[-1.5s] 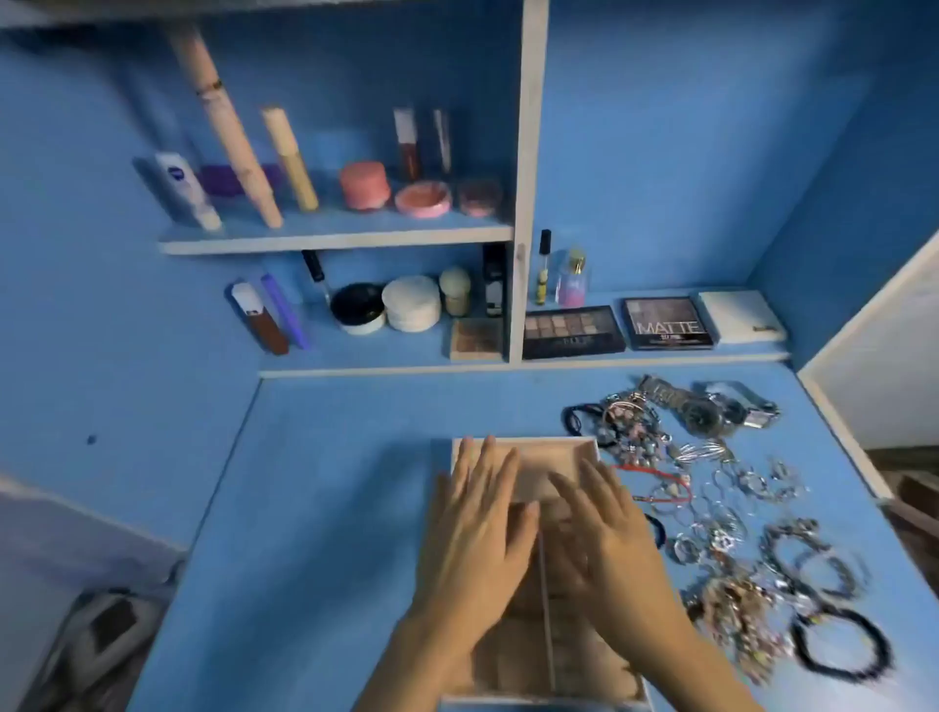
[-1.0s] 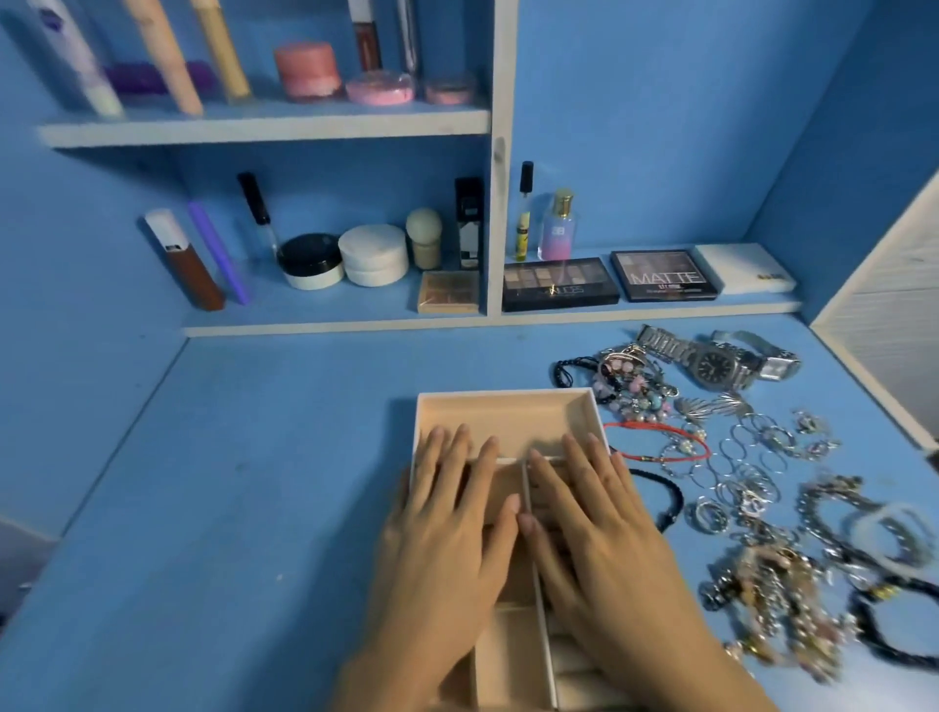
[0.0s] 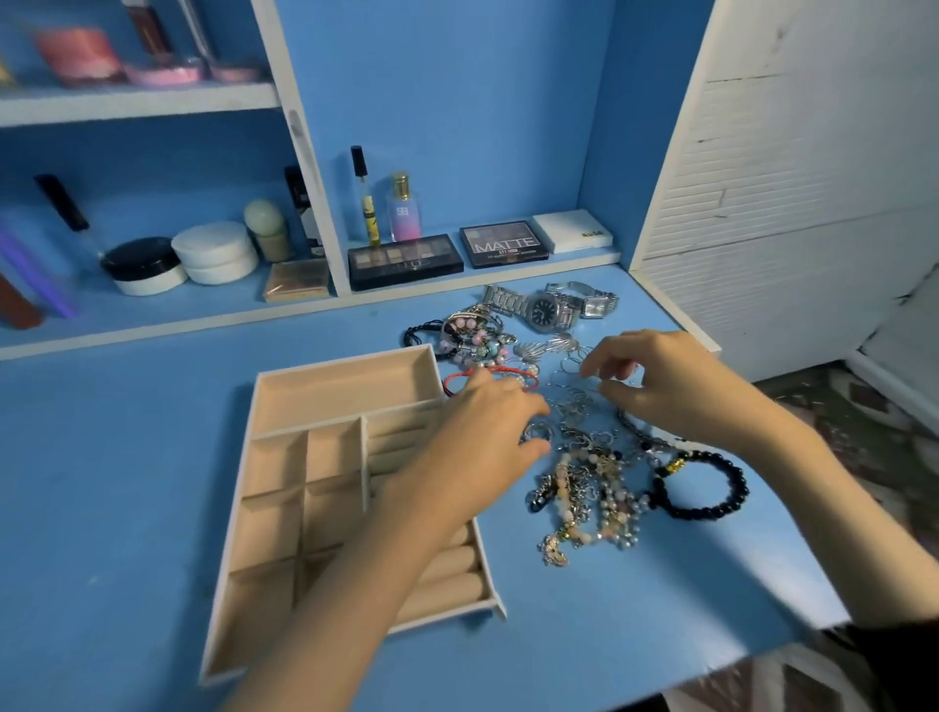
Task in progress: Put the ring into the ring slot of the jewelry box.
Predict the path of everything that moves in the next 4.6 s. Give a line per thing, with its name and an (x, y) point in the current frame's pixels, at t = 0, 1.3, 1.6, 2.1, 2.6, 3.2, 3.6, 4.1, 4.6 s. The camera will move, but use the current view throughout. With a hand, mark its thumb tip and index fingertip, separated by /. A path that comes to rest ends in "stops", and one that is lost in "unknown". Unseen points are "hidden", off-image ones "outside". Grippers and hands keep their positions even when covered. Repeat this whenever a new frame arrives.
chunky ornate metal ring: hidden (506, 389) (508, 390) (423, 353) (382, 415) (387, 430) stops
decorated silver ring: hidden (627, 364) (595, 361) (540, 318) (404, 348) (401, 354) (400, 360) (387, 417) (388, 424)
left hand: (553, 430)/(552, 397) (499, 382)/(513, 369) (499, 383)/(513, 368) (417, 351)/(439, 340) (384, 409)/(397, 398) (394, 427)/(401, 414) (396, 425)/(402, 417) (352, 391)/(375, 376) (357, 396)/(379, 381)
right hand: (601, 383)/(578, 377) (639, 369)/(616, 359) (596, 366)/(594, 360) (547, 317)/(553, 329) (432, 345)/(424, 355) (436, 350)/(428, 358) (434, 354)/(423, 360) (412, 401)/(400, 402) (409, 417)/(419, 418)

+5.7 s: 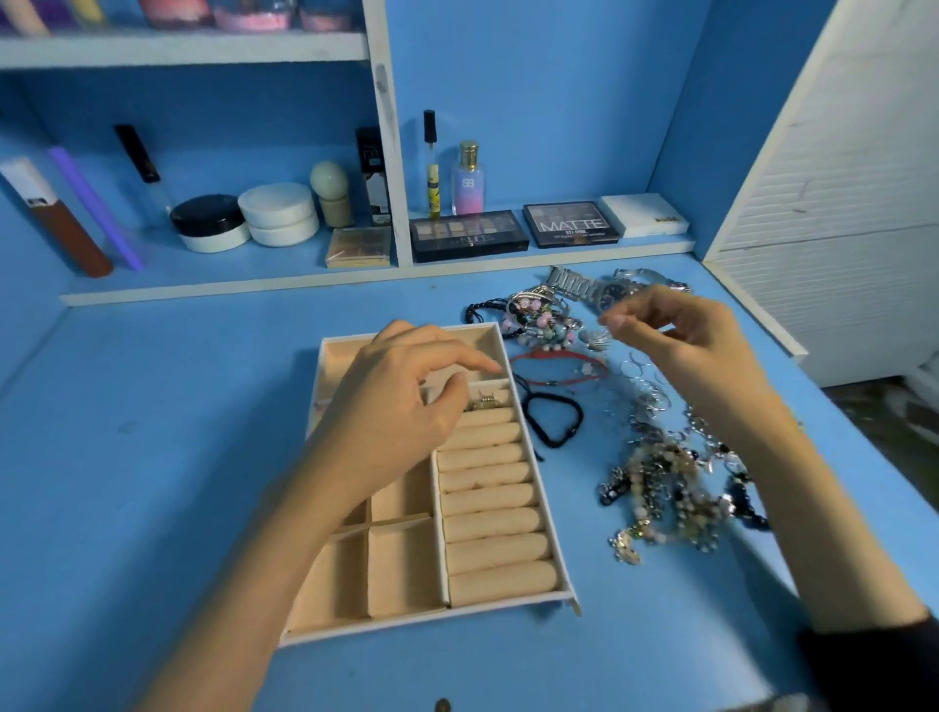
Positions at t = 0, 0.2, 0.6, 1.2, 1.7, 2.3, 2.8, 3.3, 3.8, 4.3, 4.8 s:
thin silver ring: hidden hidden hidden hidden hidden (619, 421) (568, 383) (465, 419) (461, 435) (465, 447) (461, 449)
thin silver ring: hidden hidden hidden (628, 386) (647, 335) (641, 338) (638, 335) (506, 372) (507, 380) (506, 381) (486, 422)
left hand: (471, 367)/(508, 366) (560, 358)/(591, 356) (604, 371)/(622, 372) (599, 368)/(619, 363) (620, 397)/(621, 380) (633, 417)/(628, 398) (570, 382)/(576, 373) (471, 425)/(469, 418) (457, 433)/(469, 430) (452, 438)/(470, 440) (412, 407)/(455, 392)
right hand: (605, 316)/(601, 326) (642, 363)/(640, 366) (615, 395)/(635, 390) (618, 386)/(618, 386) (646, 331)/(645, 338) (640, 335)/(643, 344) (638, 333)/(636, 339) (506, 373)/(506, 378) (513, 377)/(512, 383) (512, 381)/(512, 386) (493, 418)/(490, 423)

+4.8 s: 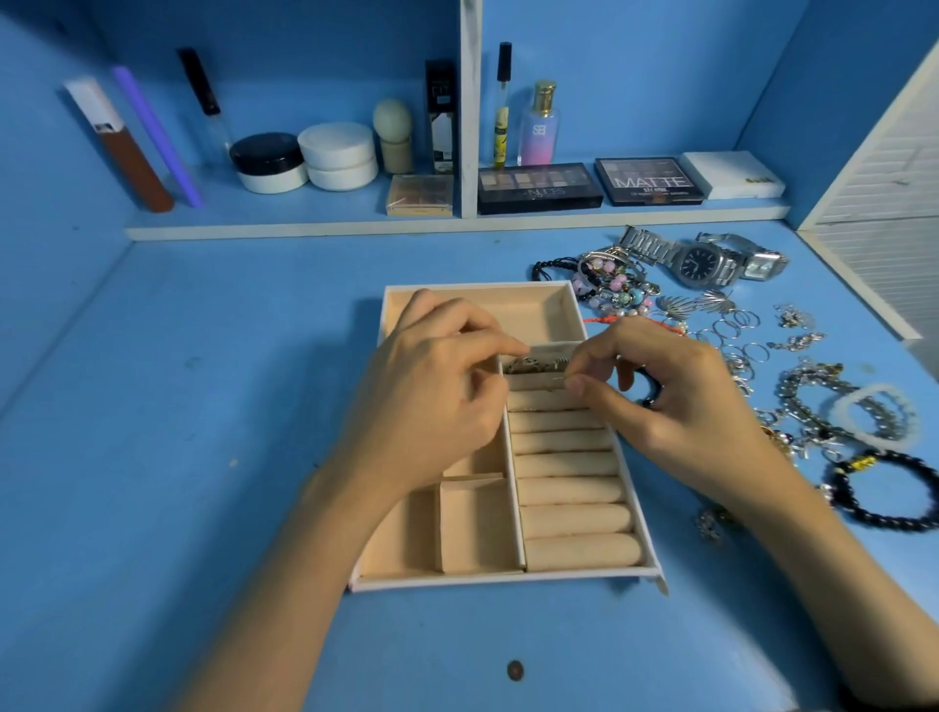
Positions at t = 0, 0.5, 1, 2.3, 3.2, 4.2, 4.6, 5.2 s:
thin silver ring: (565, 383) (558, 403) (557, 407) hidden hidden hidden (557, 409) (557, 409)
thin silver ring: hidden hidden hidden (707, 362) (747, 294) (740, 299) (630, 367) (584, 409)
thin silver ring: hidden hidden hidden hidden (695, 381) (667, 362) (548, 354) (539, 364)
left hand: (488, 360)/(530, 350) (479, 362)/(520, 345) (479, 365)/(520, 350) (681, 337)/(703, 332) (699, 372)/(711, 359) (676, 361)/(682, 354) (548, 361)/(553, 350) (538, 364)/(537, 359)
right hand: (572, 380)/(568, 384) (569, 399)/(566, 404) (564, 406)/(561, 410) (690, 376)/(698, 354) (739, 287)/(755, 301) (732, 297)/(743, 311) (629, 368)/(643, 371) (584, 412)/(593, 408)

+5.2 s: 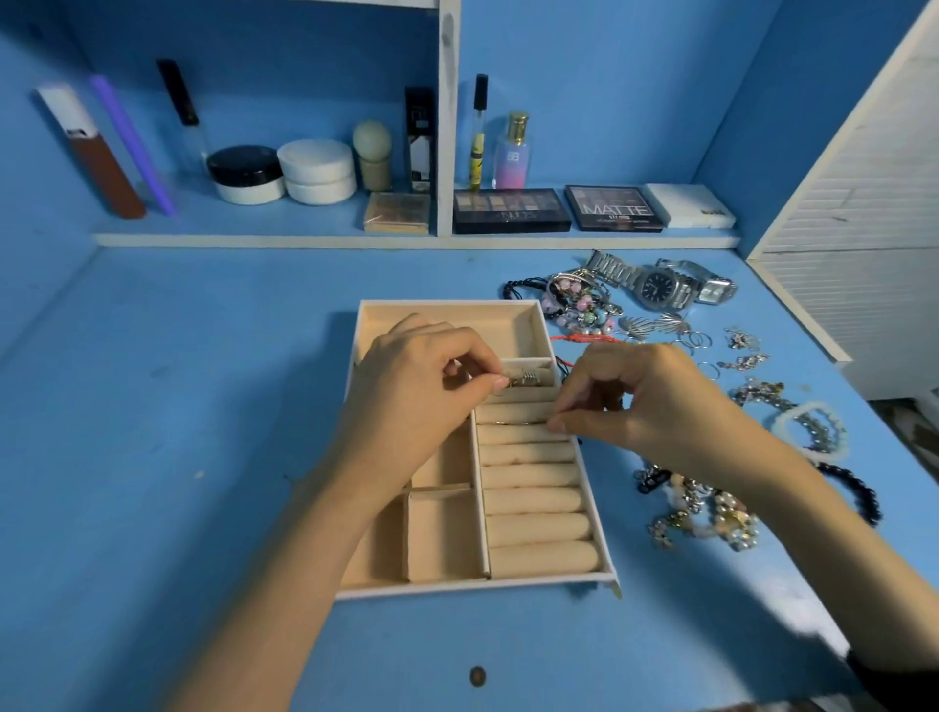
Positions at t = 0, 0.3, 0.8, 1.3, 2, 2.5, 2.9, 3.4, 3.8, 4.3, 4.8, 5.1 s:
thin silver ring: (506, 379) (506, 379) (506, 380) (515, 401) (503, 437) (500, 443) (503, 444) hidden hidden hidden hidden hidden
thin silver ring: hidden hidden hidden hidden hidden hidden hidden hidden (650, 354) (664, 353) (693, 320) (692, 319)
left hand: (506, 379)/(504, 374) (506, 380)/(504, 377) (506, 380)/(504, 377) (515, 396)/(503, 405) (504, 439)/(522, 420) (476, 437)/(507, 443) (480, 428)/(510, 440) (620, 355)/(640, 352) (631, 345)/(645, 341) (634, 353)/(647, 347) (677, 370)/(665, 367) (679, 382)/(687, 358)
right hand: (548, 426)/(556, 422) (549, 414)/(545, 418) (543, 417)/(550, 415) (589, 327)/(585, 346) (591, 328)/(583, 348) (596, 326)/(587, 345) (598, 322)/(589, 344) (690, 322)/(684, 328) (653, 355)/(654, 332) (659, 349)/(668, 349) (695, 319)/(710, 325) (696, 317)/(707, 325)

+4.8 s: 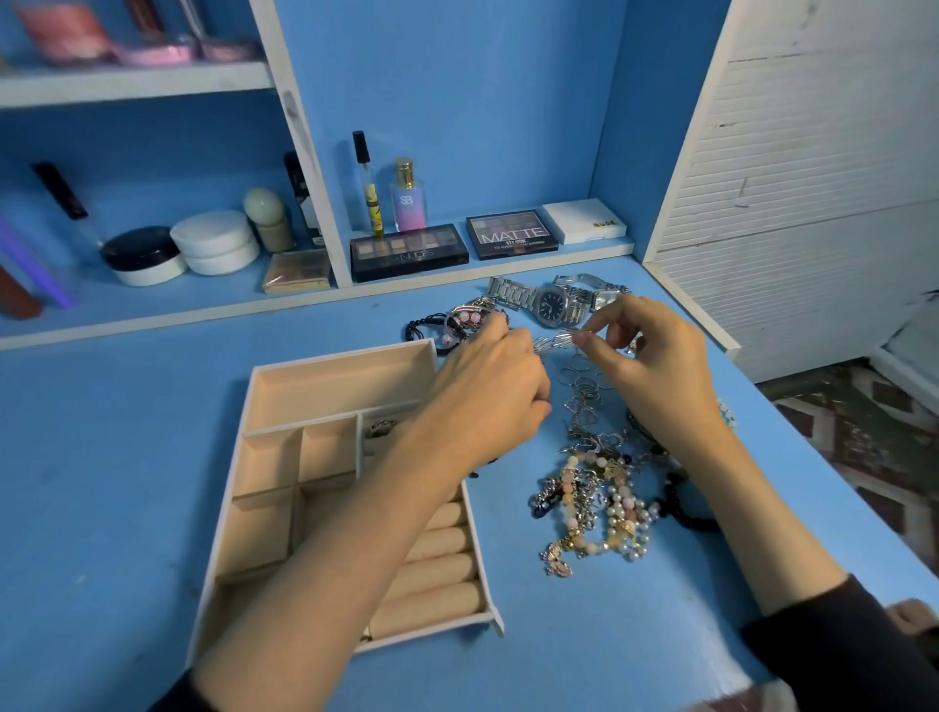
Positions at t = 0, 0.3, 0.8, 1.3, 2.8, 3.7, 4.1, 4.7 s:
thin silver ring: (572, 336) (572, 335) (573, 334) (572, 334) (462, 402) (439, 466) (443, 476) (436, 476)
thin silver ring with small stone: hidden hidden (561, 408) (552, 415) (416, 478) stops
left hand: (561, 388)/(557, 385) (567, 398)/(576, 372) (577, 416)/(564, 389) (569, 426)/(557, 405) (414, 476)/(432, 463) (326, 419)/(380, 399) stops
right hand: (575, 335)/(587, 339) (575, 333)/(586, 339) (577, 333)/(587, 336) (575, 332)/(587, 337) (461, 403)/(475, 417) (430, 470)/(449, 475) (438, 481)/(432, 477) (433, 478)/(434, 485)

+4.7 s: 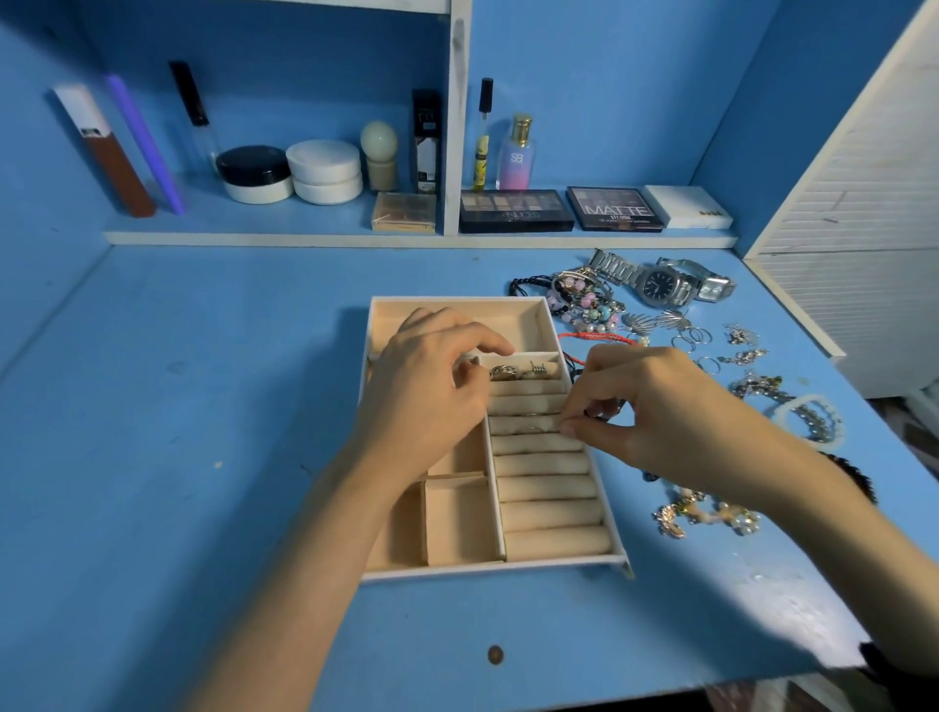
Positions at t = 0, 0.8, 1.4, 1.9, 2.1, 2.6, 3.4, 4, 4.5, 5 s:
thin silver ring: hidden hidden (712, 351) (714, 352) (712, 314) (719, 309) (701, 317) (565, 367) (547, 382) (554, 407)
thin silver ring: hidden hidden hidden hidden hidden (691, 359) (650, 335) (532, 426) (518, 447) (519, 451)
left hand: (465, 359)/(514, 348) (532, 347)/(565, 346) (670, 338)/(679, 343) (657, 345)/(667, 346) (669, 352)/(682, 343) (695, 366)/(701, 358) (653, 337)/(647, 332) (534, 426)/(534, 418) (513, 437)/(537, 436) (504, 430)/(533, 442)
right hand: (560, 426)/(560, 433) (676, 348)/(679, 356) (719, 356)/(705, 343) (711, 352)/(719, 351) (713, 309)/(724, 317) (725, 305)/(735, 314) (707, 313)/(720, 325) (561, 363)/(588, 378) (545, 381)/(569, 393) (556, 402)/(581, 416)

